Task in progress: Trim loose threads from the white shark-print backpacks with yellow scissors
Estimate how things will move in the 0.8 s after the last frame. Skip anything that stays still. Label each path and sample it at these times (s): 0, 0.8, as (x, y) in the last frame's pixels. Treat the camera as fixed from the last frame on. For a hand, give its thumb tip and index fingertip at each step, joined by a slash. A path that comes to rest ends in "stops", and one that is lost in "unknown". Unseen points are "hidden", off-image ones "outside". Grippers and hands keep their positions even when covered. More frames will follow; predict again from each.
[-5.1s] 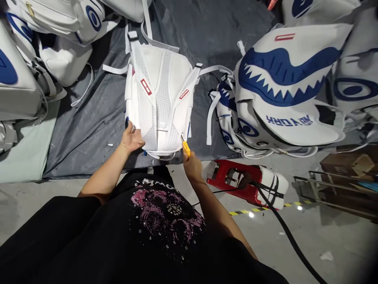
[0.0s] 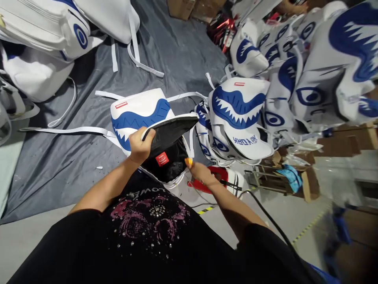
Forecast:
yellow thread-trimming tool: (189, 163) (170, 135)
white shark-print backpack: (151, 133) (181, 114)
left hand: (188, 129)/(179, 142) (205, 135)/(191, 141)
right hand: (219, 166)/(223, 172) (194, 152)/(194, 153)

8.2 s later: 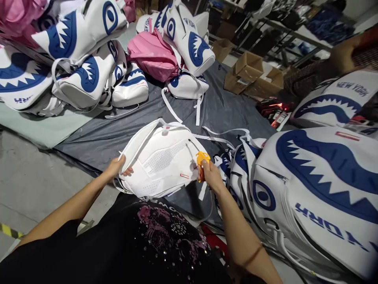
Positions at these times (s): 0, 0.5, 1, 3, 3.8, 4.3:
yellow thread-trimming tool: (203, 161) (177, 141) (183, 151) (163, 176) (173, 180) (172, 189)
white shark-print backpack: (159, 160) (160, 154) (161, 148) hidden (173, 132) (176, 130)
left hand: (160, 153)/(165, 162) (161, 148)/(171, 155) (176, 152)/(172, 147) unknown
right hand: (234, 160)/(231, 165) (202, 139)/(202, 142) (214, 148)/(215, 152) (192, 194)/(194, 195) (199, 200)/(202, 202) (196, 211)/(197, 212)

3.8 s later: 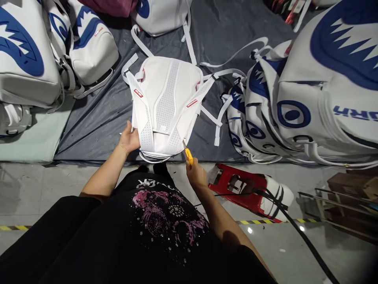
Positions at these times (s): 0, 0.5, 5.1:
yellow thread-trimming tool: (188, 155) (190, 163) (196, 123)
white shark-print backpack: (165, 106) (167, 103) (157, 76)
left hand: (162, 119)/(183, 123) (164, 117)/(185, 122) (186, 60)/(180, 79)
right hand: (220, 162)/(224, 162) (222, 172)/(223, 172) (226, 131)/(231, 134)

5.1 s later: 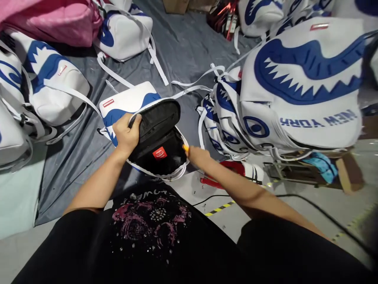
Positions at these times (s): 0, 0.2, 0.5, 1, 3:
yellow thread-trimming tool: (185, 148) (173, 172) (156, 148) (171, 141) (180, 137)
white shark-print backpack: (144, 130) (144, 131) (156, 124) (199, 112) (166, 131)
left hand: (173, 113)/(167, 125) (175, 114)/(169, 126) (194, 124)/(181, 130) (209, 137)/(191, 136) (208, 158)/(208, 154)
right hand: (217, 153)/(221, 153) (209, 178)/(212, 176) (189, 156)/(192, 152) (197, 152)/(198, 149) (208, 137)/(214, 132)

